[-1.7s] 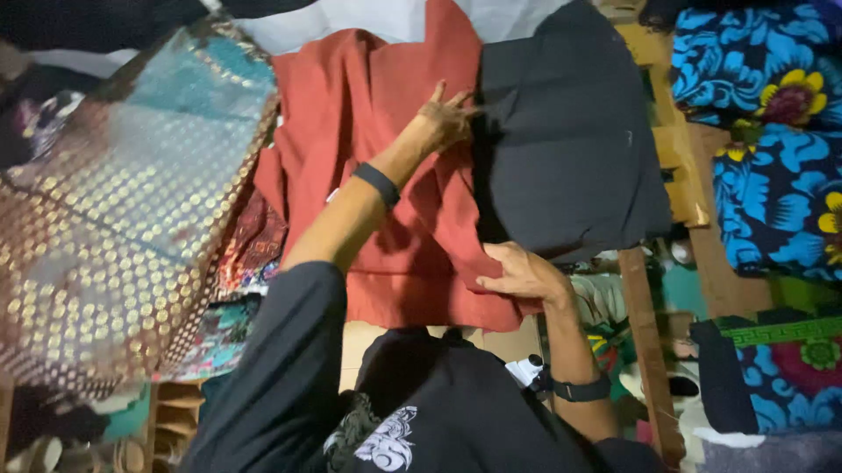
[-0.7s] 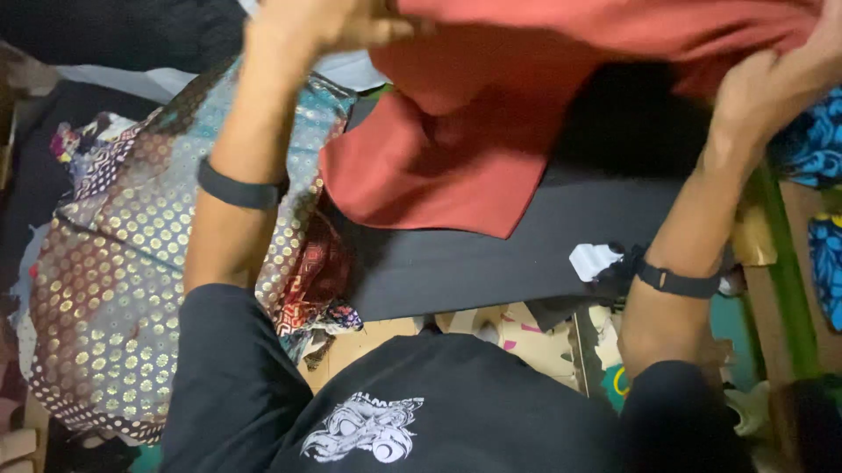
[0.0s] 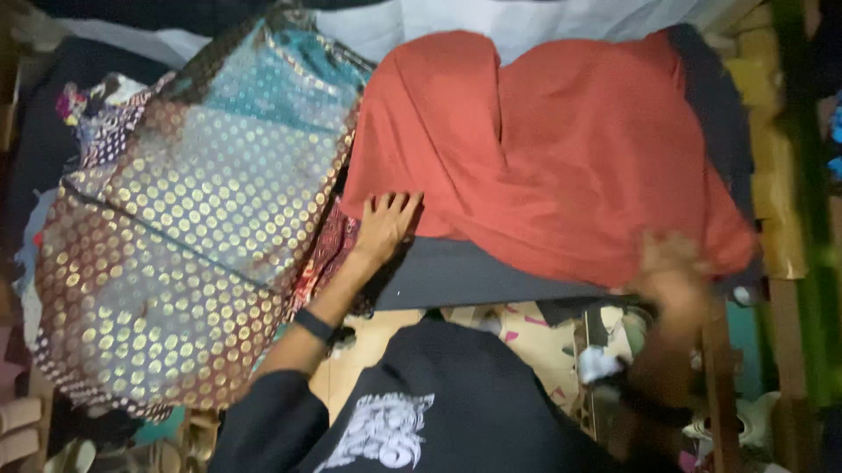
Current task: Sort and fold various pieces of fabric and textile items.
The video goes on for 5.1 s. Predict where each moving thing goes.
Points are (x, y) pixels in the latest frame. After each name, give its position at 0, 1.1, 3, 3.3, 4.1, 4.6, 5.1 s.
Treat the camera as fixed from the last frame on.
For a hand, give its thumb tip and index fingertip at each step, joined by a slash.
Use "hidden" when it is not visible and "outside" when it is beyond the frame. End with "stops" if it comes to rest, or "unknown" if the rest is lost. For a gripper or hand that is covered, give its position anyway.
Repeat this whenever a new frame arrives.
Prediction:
rust-red fabric: (546, 158) (524, 133) (528, 54) (474, 118) (476, 165) (449, 185) (456, 170)
left hand: (407, 238)/(417, 195) (421, 113)/(401, 84) (265, 49)/(265, 35) (317, 213)/(325, 187) (328, 295)/(335, 271) (312, 298)/(282, 294) (289, 302)/(270, 302)
right hand: (617, 282)/(643, 225) (658, 202)/(659, 174) (788, 109)/(768, 66) (657, 196)/(633, 163) (585, 252)/(583, 240) (410, 281)/(407, 256) (449, 283)/(418, 256)

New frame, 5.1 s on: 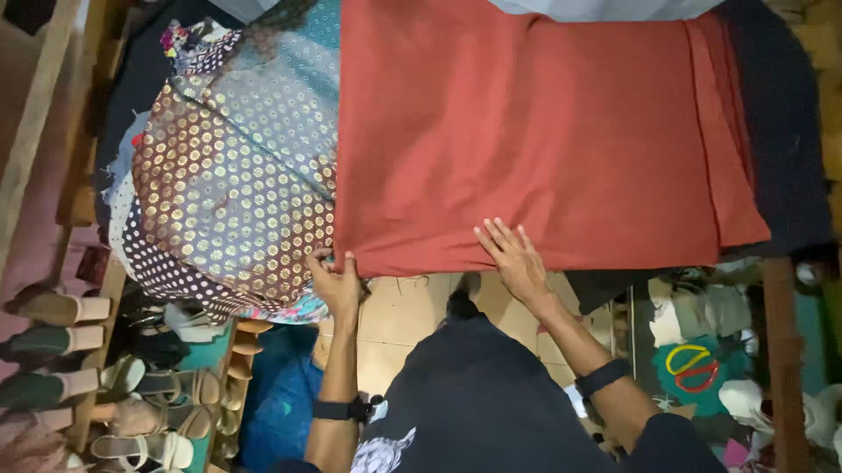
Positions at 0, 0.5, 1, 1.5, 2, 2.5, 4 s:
rust-red fabric: (533, 145) (554, 148) (557, 162) (558, 136) (561, 81) (551, 67) (538, 121)
left hand: (350, 257)/(333, 254) (382, 252)/(354, 246) (450, 264)/(463, 244) (381, 254)/(387, 246) (343, 98)/(333, 92) (446, 131)/(428, 72) (325, 160)/(311, 161)
right hand: (507, 260)/(480, 229) (684, 292)/(710, 265) (654, 286)/(669, 241) (715, 247)/(697, 228) (772, 86)/(775, 87) (626, 151)/(644, 116) (635, 223)/(624, 209)

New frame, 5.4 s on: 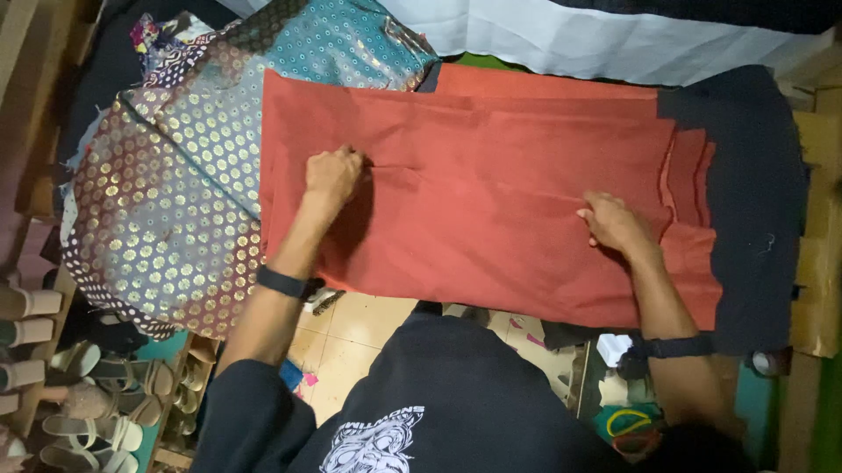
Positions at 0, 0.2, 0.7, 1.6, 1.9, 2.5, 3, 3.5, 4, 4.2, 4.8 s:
rust-red fabric: (487, 197) (487, 193) (486, 178) (479, 177) (467, 171) (490, 201) (494, 223) (490, 234) (485, 240) (479, 247) (489, 220)
left hand: (358, 166)/(351, 160) (352, 172)/(337, 160) (331, 114)/(311, 80) (290, 95)/(238, 78) (382, 221)/(373, 186) (377, 254)/(394, 230) (375, 297)/(386, 262) (329, 246)/(313, 213) (331, 302)/(353, 264) (321, 289)/(335, 276) (267, 196)/(254, 187)
right hand: (579, 211)/(585, 204) (593, 204)/(597, 199) (572, 197)/(591, 158) (544, 271)/(562, 223) (568, 270)/(565, 225) (604, 316)/(594, 292) (618, 335)/(603, 304) (554, 355)/(554, 287) (607, 350)/(595, 307) (617, 361)/(602, 329) (661, 254)/(661, 245)

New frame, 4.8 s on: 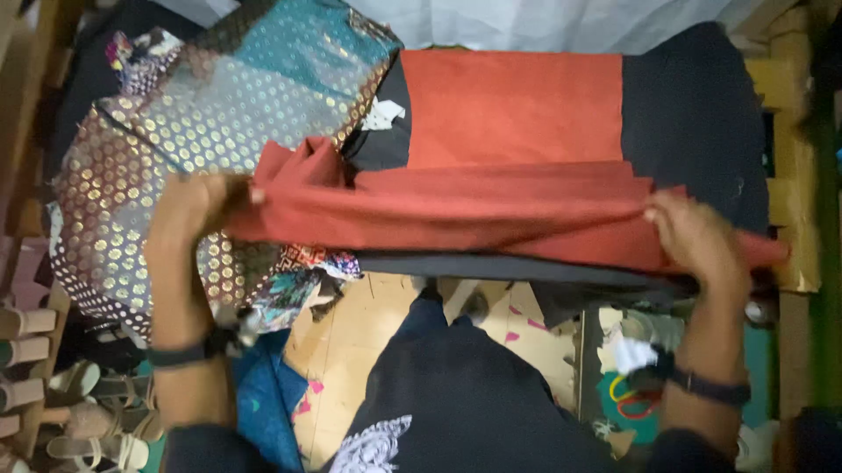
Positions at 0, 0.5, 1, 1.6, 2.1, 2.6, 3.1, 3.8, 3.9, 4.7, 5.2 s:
rust-red fabric: (480, 197) (484, 184) (485, 163) (497, 161) (488, 166) (460, 148) (456, 160) (480, 178) (491, 180) (507, 255) (518, 248)
left hand: (259, 194)/(246, 188) (273, 180)/(257, 184) (281, 104)/(273, 112) (385, 137)/(381, 161) (344, 187)/(355, 172) (259, 126)/(267, 141) (275, 174)/(250, 134) (366, 225)/(382, 188) (369, 223)/(385, 187) (363, 288)/(376, 256) (321, 264)/(332, 248)
right hand: (650, 214)/(650, 205) (695, 216)/(698, 210) (671, 134)/(683, 120) (409, 197)/(392, 174) (414, 215)/(398, 208) (346, 83)/(344, 44) (431, 251)/(425, 193) (576, 240)/(557, 199) (592, 244)/(577, 202) (626, 323)/(608, 297) (660, 302)/(650, 282)

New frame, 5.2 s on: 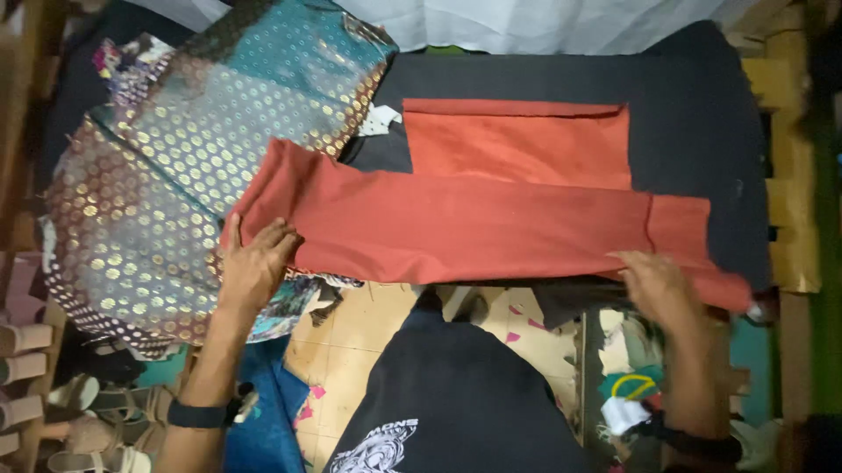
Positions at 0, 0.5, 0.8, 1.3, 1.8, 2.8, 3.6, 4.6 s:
rust-red fabric: (480, 223) (476, 173) (463, 149) (465, 161) (493, 230) (458, 221) (481, 218) (533, 222)
left hand: (280, 248)/(291, 231) (263, 150)/(254, 142) (365, 166)/(351, 119) (351, 197)/(365, 176) (337, 253)/(341, 227) (291, 226)/(237, 208) (356, 236)/(311, 183) (448, 303)/(467, 239)
right hand: (624, 270)/(615, 251) (629, 155)/(633, 137) (538, 203)/(549, 152) (570, 199)/(554, 170) (597, 282)/(583, 247) (323, 223)/(342, 160) (448, 209)/(455, 188) (496, 230)/(509, 204)

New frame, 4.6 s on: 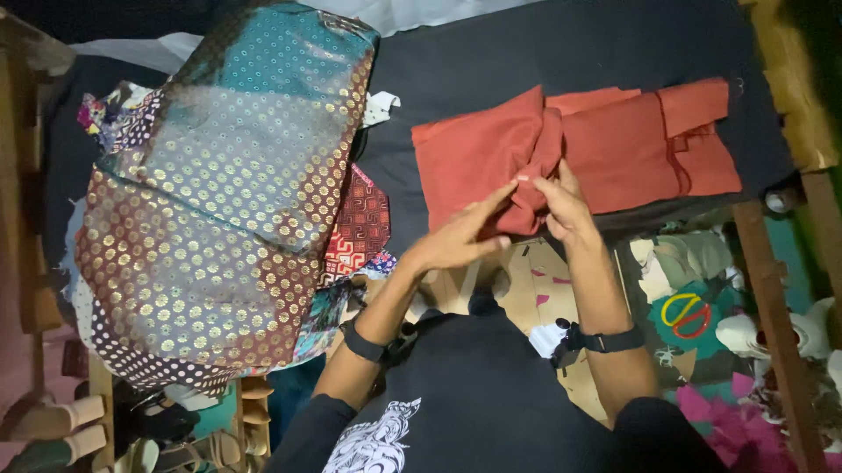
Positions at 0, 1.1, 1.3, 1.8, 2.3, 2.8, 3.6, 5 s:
rust-red fabric: (566, 151) (570, 176) (575, 165) (555, 160) (563, 164) (664, 135) (699, 117) (571, 154)
left hand: (501, 249)/(507, 181) (468, 192)/(452, 162) (464, 163)/(425, 129) (436, 165)/(409, 146) (430, 143)/(421, 142) (573, 176)/(567, 142) (671, 79)/(655, 31) (544, 157)/(502, 135)
right hand: (528, 172)/(533, 146) (560, 210)/(592, 166) (474, 237)/(495, 197) (462, 237)/(454, 193) (521, 227)/(506, 179) (727, 152)/(742, 119) (700, 155)/(748, 148) (598, 162)/(637, 146)

